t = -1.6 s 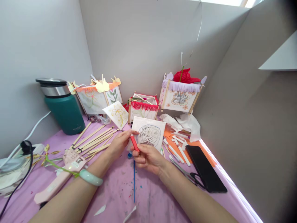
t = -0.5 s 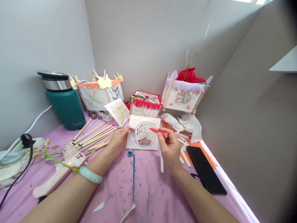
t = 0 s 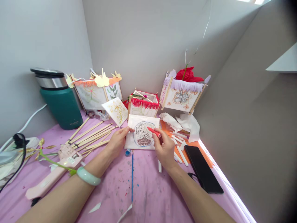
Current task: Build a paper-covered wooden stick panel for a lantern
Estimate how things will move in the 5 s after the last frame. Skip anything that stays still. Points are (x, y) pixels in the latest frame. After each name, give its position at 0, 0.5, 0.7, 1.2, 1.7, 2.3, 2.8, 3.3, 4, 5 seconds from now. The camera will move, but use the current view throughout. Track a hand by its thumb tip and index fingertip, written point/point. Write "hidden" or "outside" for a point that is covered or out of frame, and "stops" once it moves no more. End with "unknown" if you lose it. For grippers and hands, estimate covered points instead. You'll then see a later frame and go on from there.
red marker: (154, 132) (154, 131) (155, 131) (157, 132) (159, 133) (152, 130) (152, 132) (151, 133) (150, 137) (142, 139)
right hand: (155, 134)/(154, 130) (155, 134)/(154, 130) (156, 134)/(155, 129) (157, 134)/(156, 131) (160, 134)/(158, 131) (153, 135)/(151, 128) (153, 136)/(151, 129) (152, 137)/(149, 131) (151, 140)/(149, 135) (144, 144)/(140, 136)

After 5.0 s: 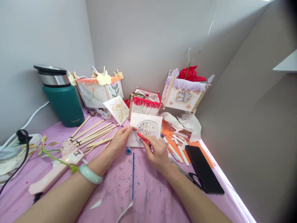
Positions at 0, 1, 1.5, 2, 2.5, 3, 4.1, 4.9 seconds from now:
red marker: (143, 138) (154, 137) (158, 134) (158, 130) (157, 128) (153, 126) (152, 130) (160, 127)
right hand: (146, 143)/(141, 135) (155, 138)/(152, 136) (157, 135)/(155, 133) (157, 134)/(155, 130) (157, 133)/(154, 125) (152, 134)/(149, 125) (153, 136)/(150, 129) (163, 128)/(159, 128)

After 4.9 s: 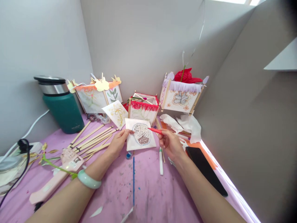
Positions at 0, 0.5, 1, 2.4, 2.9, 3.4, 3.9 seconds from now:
paper panel with round pagoda drawing: (140, 134) (143, 134) (148, 134) (137, 130) (141, 132) (150, 128) (157, 127)
red marker: (156, 131) (141, 138) (139, 139) (173, 138) (173, 148) stops
left hand: (131, 129)/(134, 134) (130, 128)/(136, 133) (134, 129)/(139, 134) (130, 130)/(127, 118) (129, 133)/(129, 122) (116, 123)/(113, 117) unknown
right hand: (161, 131)/(158, 131) (145, 139)/(143, 137) (145, 142)/(141, 144) (173, 139)/(179, 144) (153, 140)/(152, 146) (162, 137)/(163, 142) (169, 135)/(170, 139)

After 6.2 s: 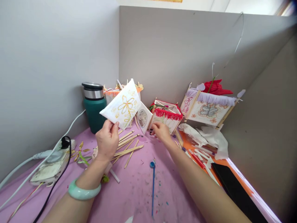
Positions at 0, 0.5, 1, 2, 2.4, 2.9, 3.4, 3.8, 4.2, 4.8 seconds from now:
paper panel with yellow flower drawing: (124, 106) (138, 115) (155, 129) (165, 128) stops
small pink paint pot: (162, 139) (161, 138) (168, 152) stops
left hand: (118, 123)/(117, 123) (129, 129)/(128, 129) (144, 137)/(144, 137) unknown
right hand: (153, 125)/(151, 127) (160, 140)/(160, 137) (167, 154)/(166, 148) (173, 130)/(173, 134) (183, 136)/(180, 136) (190, 168)/(185, 168) (222, 161)/(213, 159) (240, 164)/(228, 163) (247, 164)/(233, 162) (239, 164)/(228, 163)

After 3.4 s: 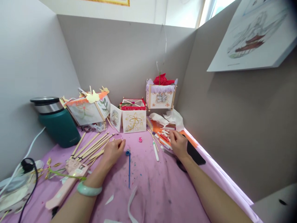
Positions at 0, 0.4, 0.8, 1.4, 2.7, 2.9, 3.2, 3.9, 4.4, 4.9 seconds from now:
small pink paint pot: (140, 139) (140, 139) (140, 139) (140, 139) (140, 139) (141, 137) (147, 130) (147, 133) stops
small blue paint pot: (128, 153) (128, 153) (128, 153) (128, 153) (125, 148) (124, 147) (136, 133) (142, 133) stops
left hand: (124, 141)/(120, 150) (125, 140)/(119, 149) (124, 141)/(118, 149) (125, 141)/(121, 149) (126, 149)/(126, 148) (126, 148)/(126, 147) (137, 136)/(136, 134) (133, 137)/(133, 135) (131, 150)/(132, 152) (131, 149)/(132, 152)
right hand: (171, 132)/(168, 133) (180, 129)/(177, 132) (183, 127)/(179, 130) (180, 129)/(177, 132) (140, 140)/(142, 139) (142, 138)/(144, 138) (147, 131)/(149, 130) (151, 130)/(152, 131) (153, 146)/(154, 146) (147, 132)/(145, 131)

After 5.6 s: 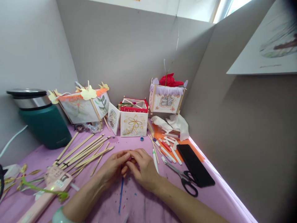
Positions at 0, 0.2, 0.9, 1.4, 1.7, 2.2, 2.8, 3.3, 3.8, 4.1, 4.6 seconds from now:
small pink paint pot: (130, 159) (133, 160) (132, 160) (133, 160) (134, 159) (131, 157) (141, 147) (147, 140) stops
left hand: (133, 154)/(133, 159) (134, 154)/(135, 159) (133, 155)/(135, 159) (134, 154)/(137, 155) (135, 155)/(139, 155) (133, 154)/(135, 152) (129, 150)/(131, 150) (128, 158)/(130, 159) (128, 162)/(129, 160) (126, 164)/(128, 161) (119, 163)/(123, 158)
right hand: (129, 162)/(126, 156) (130, 161)/(128, 160) (130, 161)/(131, 161) (132, 161)/(131, 162) (134, 160)/(133, 165) (130, 159)/(131, 160) (148, 140)/(147, 139) (154, 150)/(155, 151) (155, 157)/(157, 159) (162, 150)/(161, 154) (160, 155)/(157, 158)

